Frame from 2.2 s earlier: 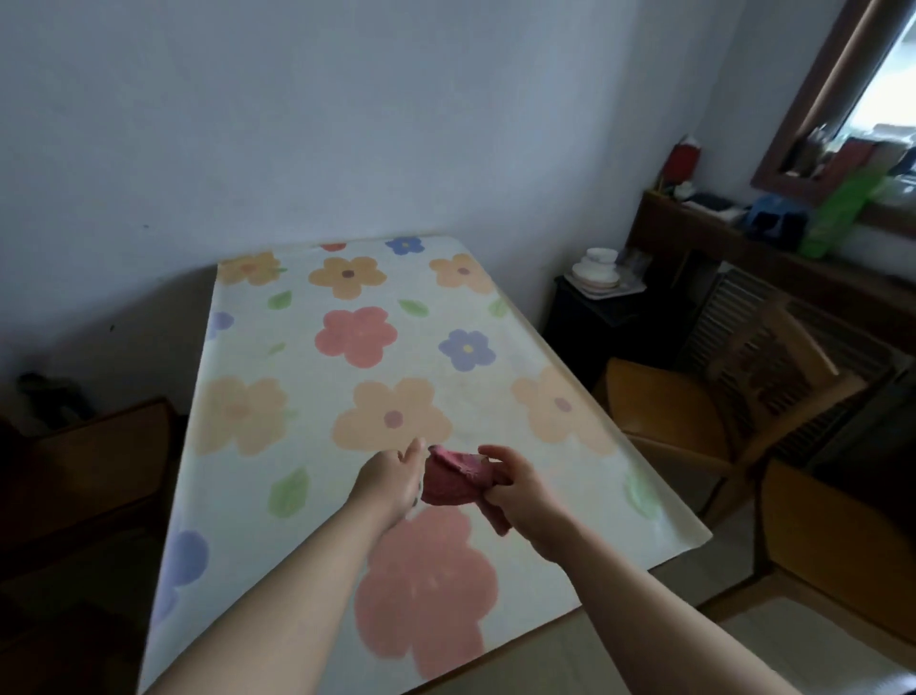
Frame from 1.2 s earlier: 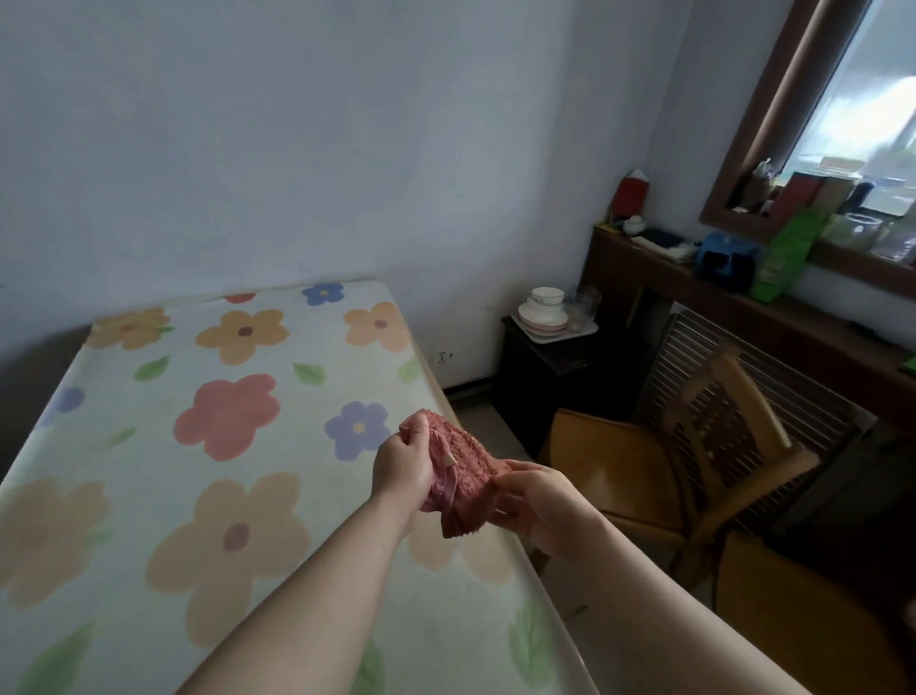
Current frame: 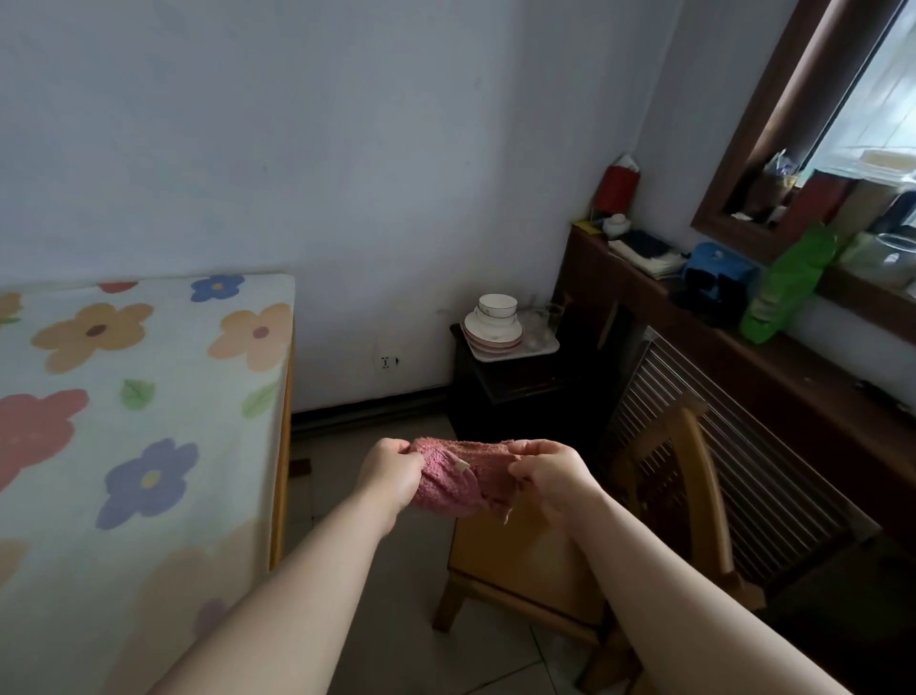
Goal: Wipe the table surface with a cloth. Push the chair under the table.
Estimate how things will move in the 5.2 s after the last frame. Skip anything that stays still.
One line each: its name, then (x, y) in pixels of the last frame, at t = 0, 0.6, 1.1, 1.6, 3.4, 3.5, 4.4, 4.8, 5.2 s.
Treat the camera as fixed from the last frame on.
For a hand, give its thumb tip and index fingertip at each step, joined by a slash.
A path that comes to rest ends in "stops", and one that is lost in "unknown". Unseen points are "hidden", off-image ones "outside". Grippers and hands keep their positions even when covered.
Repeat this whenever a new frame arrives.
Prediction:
pink cloth: (464, 476) (507, 402) (519, 378) stops
wooden chair: (587, 545) (587, 545) (587, 545) (587, 545) (592, 565) (585, 559) (492, 496) (481, 491) (461, 489)
left hand: (417, 461)/(426, 458) (481, 349)/(478, 344) (506, 334)/(503, 334) (490, 330)/(482, 343) (620, 421)/(614, 438) (611, 416)/(606, 435) (497, 398)/(486, 419) (461, 373)/(465, 375) (420, 379)/(427, 378)
right hand: (513, 475)/(507, 455) (546, 369)/(541, 355) (553, 327)/(546, 319) (550, 330)/(552, 334) (687, 448)/(684, 461) (680, 443)/(675, 454) (521, 368)/(529, 375) (484, 355)/(495, 371) (452, 348)/(465, 363)

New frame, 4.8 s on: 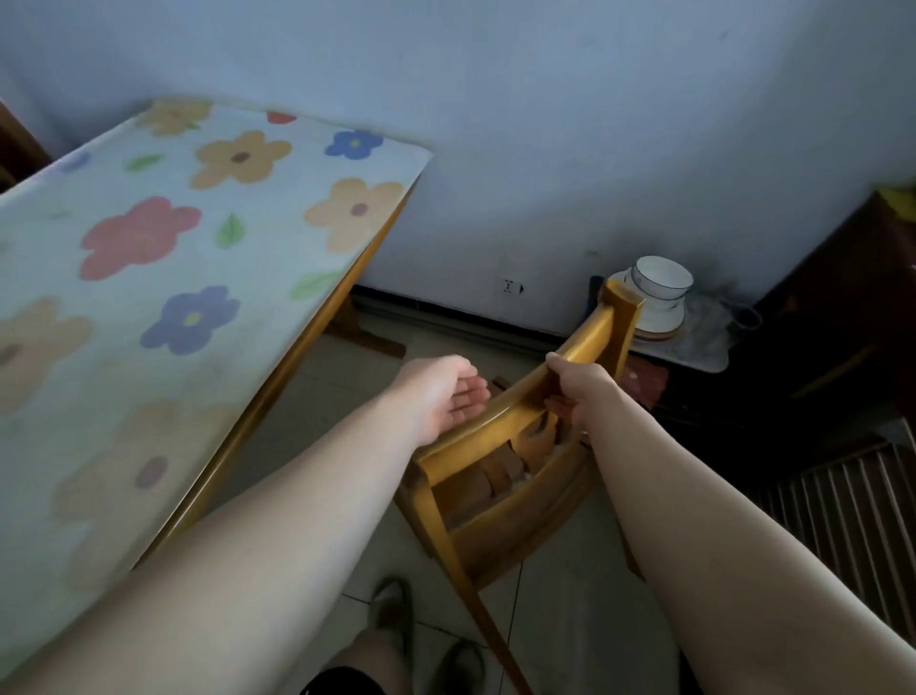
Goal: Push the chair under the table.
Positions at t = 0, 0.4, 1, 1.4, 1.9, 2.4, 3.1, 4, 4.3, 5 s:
wooden chair: (515, 480) (494, 457) (475, 429) (471, 420) (472, 430) (480, 413) (425, 334) (425, 311) (428, 312) (442, 306)
left hand: (471, 372)/(479, 377) (436, 349)/(444, 352) (397, 314)/(404, 314) (384, 327)/(417, 378) (380, 343)/(378, 373) (377, 345)/(383, 366) (358, 279)/(358, 297) (401, 264)/(404, 280) (413, 269)/(414, 274) (458, 268)/(458, 273)
right hand: (547, 353)/(557, 380) (512, 323)/(529, 348) (470, 291)/(487, 310) (449, 284)/(469, 303) (463, 288)/(488, 309) (463, 299)/(485, 300) (425, 233)/(437, 229) (450, 224)/(456, 231) (458, 229)/(462, 225) (484, 224)/(487, 221)

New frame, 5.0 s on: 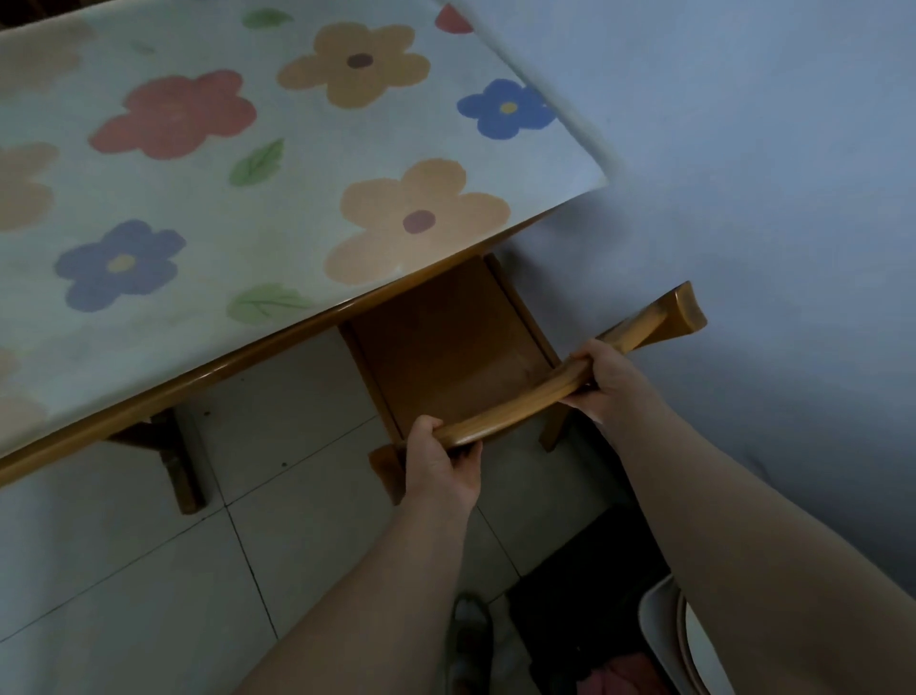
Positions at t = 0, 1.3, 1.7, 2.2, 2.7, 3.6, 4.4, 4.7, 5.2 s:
left hand: (452, 414)/(450, 420) (388, 328)/(421, 334) (238, 256)/(294, 269) (29, 408)/(110, 410) outside outside unknown
right hand: (564, 359)/(574, 356) (651, 302)/(653, 303) (535, 322)/(569, 334) (299, 654)/(370, 608) outside unknown

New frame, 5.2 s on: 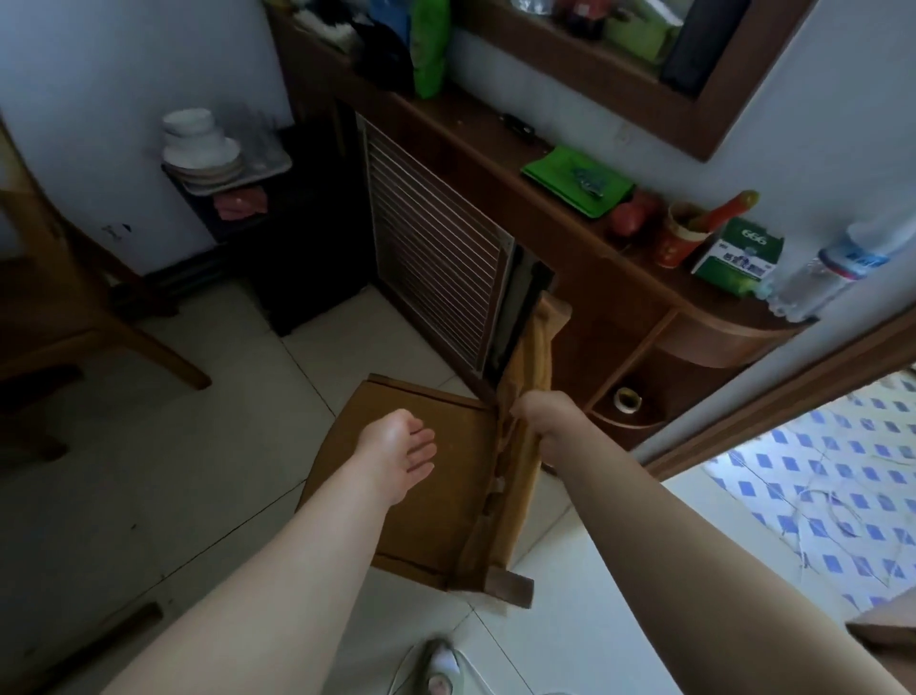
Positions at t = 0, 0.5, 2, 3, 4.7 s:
wooden chair: (465, 480) (356, 463) (92, 417) (90, 414) (18, 400)
left hand: (416, 426)/(423, 425) (285, 478)/(309, 501) outside outside outside
right hand: (520, 413)/(524, 410) (358, 365)/(380, 374) outside/(31, 341) outside/(5, 335) outside

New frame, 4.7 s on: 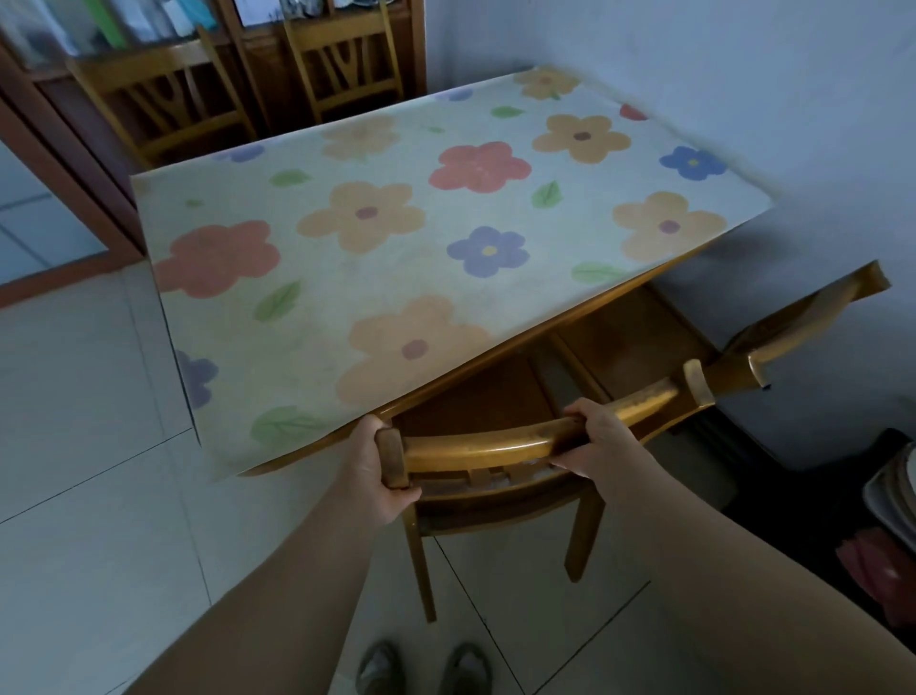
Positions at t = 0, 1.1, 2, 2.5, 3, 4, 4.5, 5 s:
wooden chair: (501, 451) (526, 465) (554, 461) (551, 445) stops
left hand: (404, 416)/(405, 433) (472, 500)/(452, 501) (511, 515)/(503, 513) (491, 469)/(479, 468) (326, 369)/(347, 368) outside outside outside
right hand: (551, 414)/(567, 419) (589, 441)/(588, 444) (611, 446)/(608, 446) (624, 426)/(618, 423) (458, 310)/(470, 314) outside outside outside

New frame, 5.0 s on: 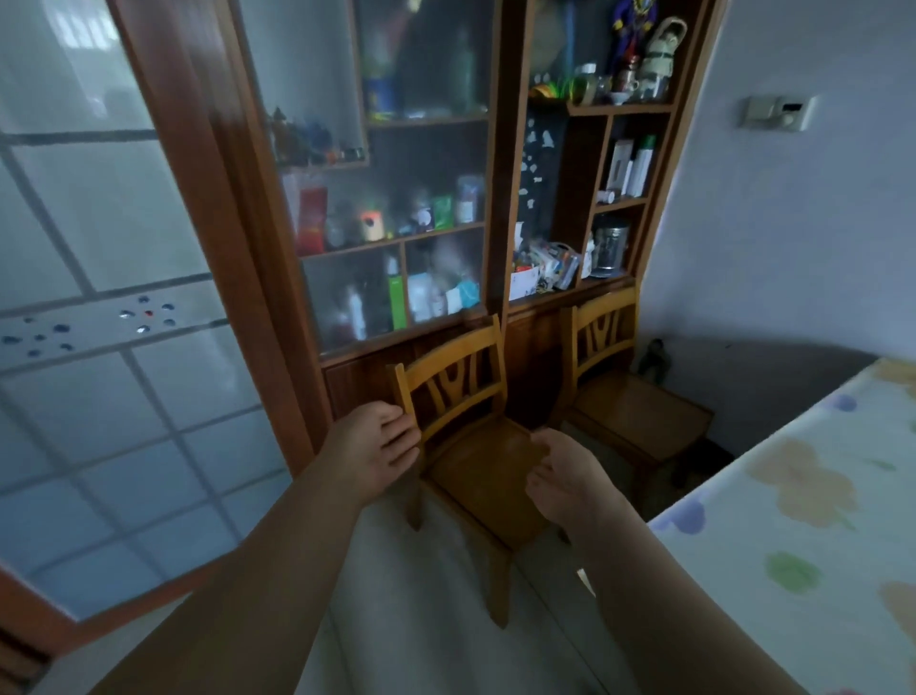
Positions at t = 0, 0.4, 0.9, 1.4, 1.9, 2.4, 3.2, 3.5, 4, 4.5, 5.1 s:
wooden chair: (475, 451) (475, 451) (475, 451) (463, 416) (468, 427) (501, 430) (561, 487) (564, 490) (565, 489) (597, 520) (599, 548)
left hand: (401, 414)/(408, 412) (454, 356)/(460, 360) (463, 332)/(468, 334) (440, 329)/(437, 340) (440, 346)/(437, 353) (486, 349)/(482, 360) (607, 383)/(602, 393) (623, 376)/(616, 383) (616, 392)/(610, 397) (649, 412)/(640, 413) (629, 440)/(628, 444)
right hand: (526, 440)/(529, 455) (525, 390)/(524, 400) (530, 370)/(533, 369) (499, 364)/(493, 363) (494, 381)/(490, 376) (516, 384)/(511, 389) (578, 410)/(590, 429) (576, 405)/(593, 439) (566, 407)/(578, 442) (583, 431)/(597, 466) (556, 457)/(571, 486)

